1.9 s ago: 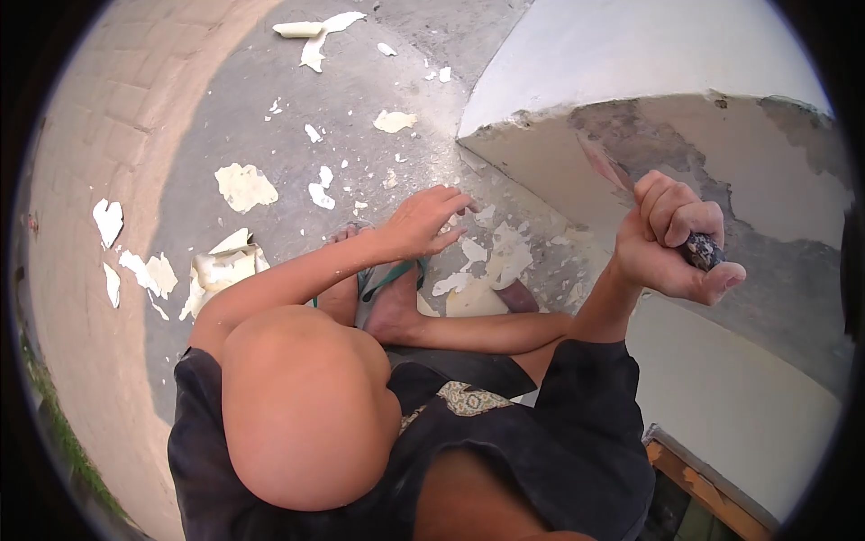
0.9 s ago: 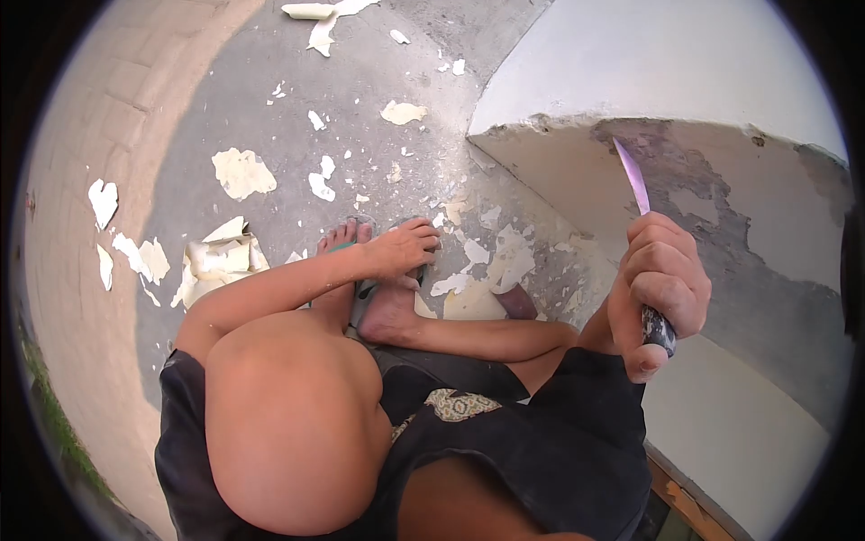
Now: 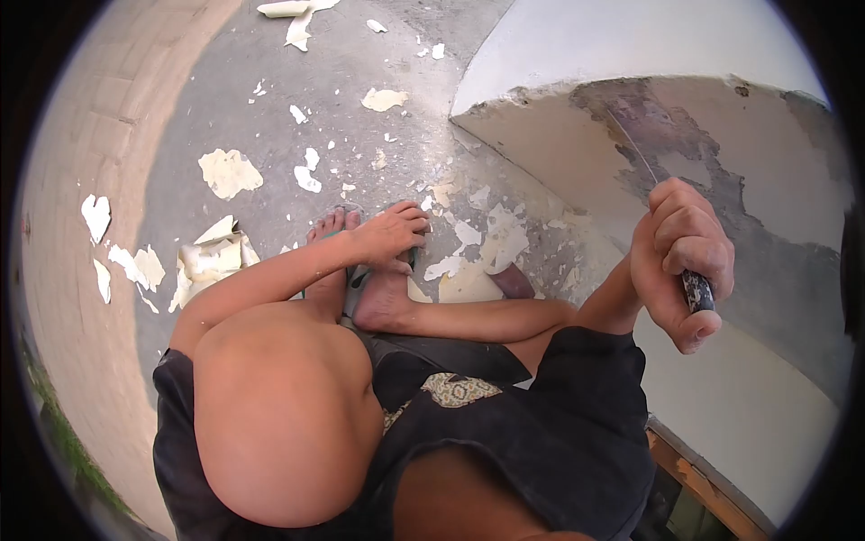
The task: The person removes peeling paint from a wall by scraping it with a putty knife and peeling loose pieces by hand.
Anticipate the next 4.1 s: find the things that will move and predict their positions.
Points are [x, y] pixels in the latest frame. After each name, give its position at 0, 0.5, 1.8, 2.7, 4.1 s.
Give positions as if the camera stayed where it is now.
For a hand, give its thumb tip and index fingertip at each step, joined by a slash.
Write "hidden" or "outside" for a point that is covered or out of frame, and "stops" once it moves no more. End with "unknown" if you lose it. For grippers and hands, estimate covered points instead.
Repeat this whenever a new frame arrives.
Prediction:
putty knife with black handle: [658, 187] [645, 179] [649, 182] [642, 173] [641, 177]
right hand: [708, 369]/[673, 265] [689, 347]/[657, 248] [704, 338]/[667, 257] [715, 279]/[662, 225] [718, 265]/[661, 210]

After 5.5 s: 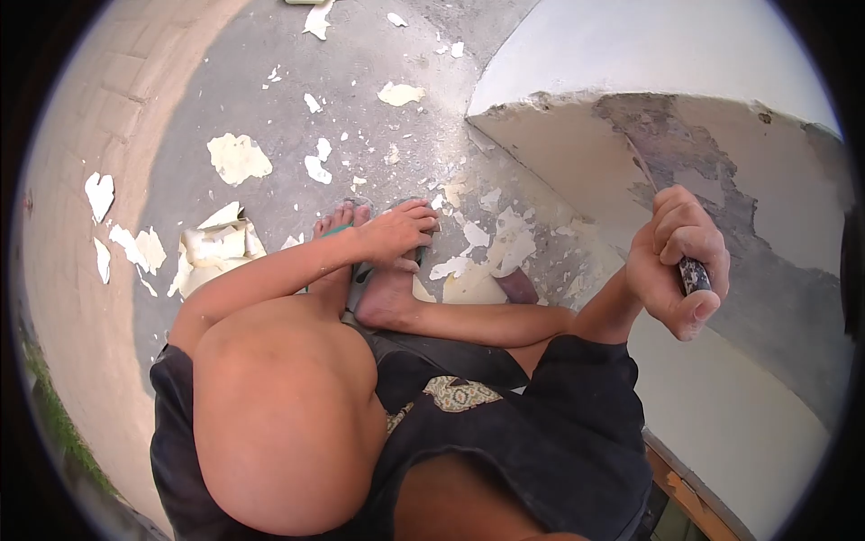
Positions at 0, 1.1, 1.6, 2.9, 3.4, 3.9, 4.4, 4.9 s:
putty knife with black handle: [657, 192] [664, 195] [660, 191] [663, 198] [672, 203] [670, 206] [666, 203] [661, 205]
right hand: [711, 320]/[667, 240] [702, 336]/[668, 251] [718, 321]/[675, 250] [695, 345]/[668, 269] [716, 328]/[675, 258] [706, 317]/[669, 257] [676, 320]/[659, 260] [666, 351]/[656, 270]

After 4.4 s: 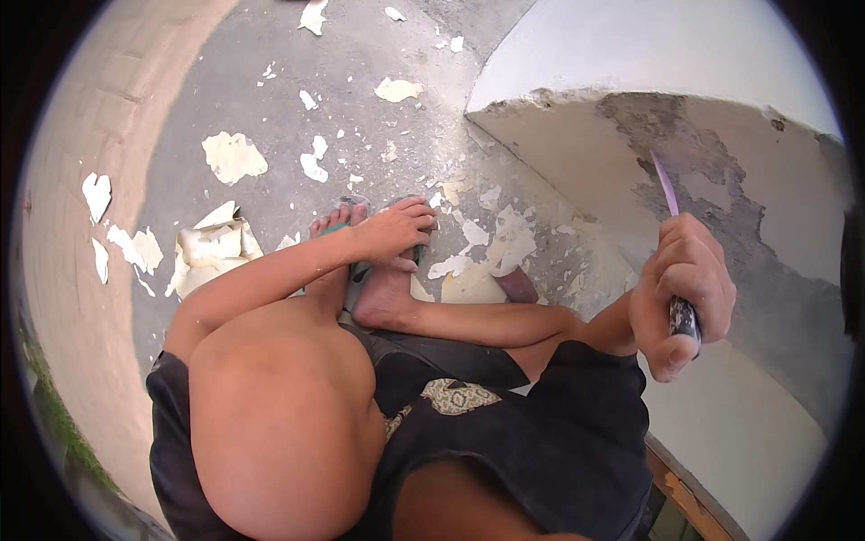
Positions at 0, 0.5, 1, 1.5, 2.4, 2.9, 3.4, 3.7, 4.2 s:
putty knife with black handle: [674, 214] [670, 216] [661, 190] [652, 203] [685, 216] [678, 203] [656, 180] [700, 213] [746, 154]
right hand: [680, 342]/[664, 272] [667, 374]/[661, 283] [656, 296]/[651, 252] [671, 288]/[651, 250] [719, 367]/[689, 286] [732, 361]/[694, 272] [751, 316]/[691, 242] [747, 407]/[733, 296] unknown

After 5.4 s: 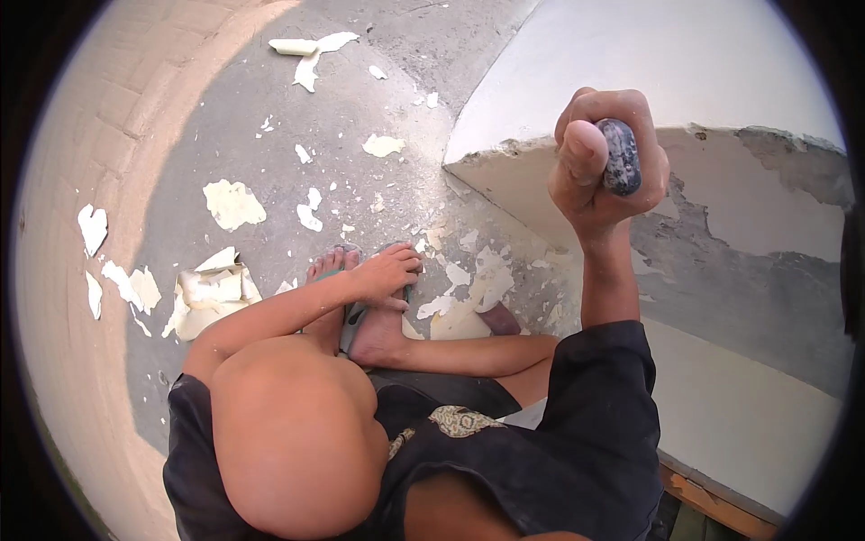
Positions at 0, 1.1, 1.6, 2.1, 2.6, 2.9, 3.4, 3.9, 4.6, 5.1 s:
putty knife with black handle: [615, 162] [584, 216] [521, 297] [561, 303] [613, 250] [588, 246] [572, 246] [571, 240] [573, 246] [569, 238]
left hand: [404, 310]/[412, 283] [403, 307]/[412, 282] [429, 230]/[417, 230] [655, 124]/[684, 64] unknown
right hand: [572, 122]/[589, 118] [618, 271]/[598, 218] [560, 300]/[543, 299] [540, 348]/[558, 299] [593, 269]/[619, 251] [572, 263]/[597, 246] [557, 255]/[581, 242] stops

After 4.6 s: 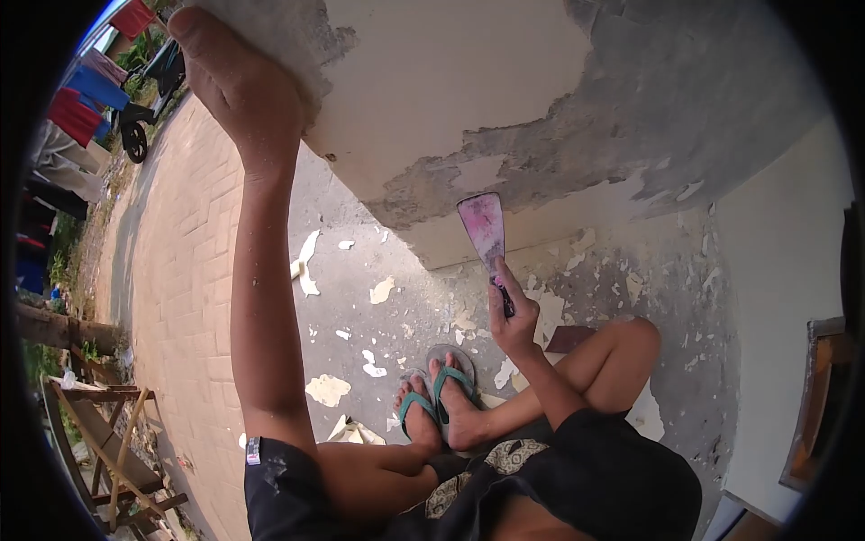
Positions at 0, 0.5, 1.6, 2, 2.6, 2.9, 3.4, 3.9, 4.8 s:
putty knife with black handle: [495, 266] [490, 263] [486, 275] [454, 325] [460, 337] [442, 347] [447, 342] [435, 343] [486, 338]
left hand: [172, 2]/outside [182, 6]/outside [186, 16]/[215, 8] [225, 52]/[215, 35] [402, 320]/[391, 277] [409, 358]/[407, 324] [428, 371]/[423, 347] [431, 375]/[426, 349] [438, 377]/[436, 349]
right hand: [490, 287]/[498, 255] [488, 286]/[496, 256] [480, 299]/[497, 262] [455, 353]/[464, 317] [458, 356]/[460, 330] [447, 357]/[439, 344] [452, 348]/[442, 342] [445, 355]/[436, 337] [503, 344]/[500, 333]

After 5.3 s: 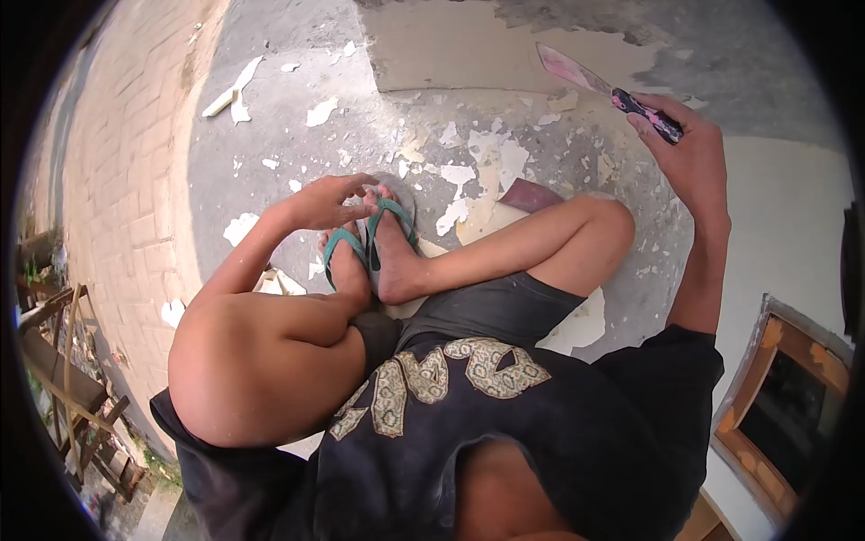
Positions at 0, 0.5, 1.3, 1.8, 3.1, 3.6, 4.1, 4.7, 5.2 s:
putty knife with black handle: [612, 95] [553, 30] [569, 25] [569, 25] [593, 80] [657, 15] [622, 19] [669, 34] [688, 49]
left hand: [375, 211]/[373, 184] [380, 215]/[382, 191] [382, 215]/[384, 192] [386, 213]/[384, 190] outside unknown
right hand: [634, 119]/[632, 99] [595, 51]/[595, 33] [625, 55]/[634, 43] [597, 60]/[604, 50] [568, 55]/[579, 64] [777, 65]/[730, 56] [744, 89]/[699, 66] [782, 154]/[743, 98] [783, 165]/[747, 100]

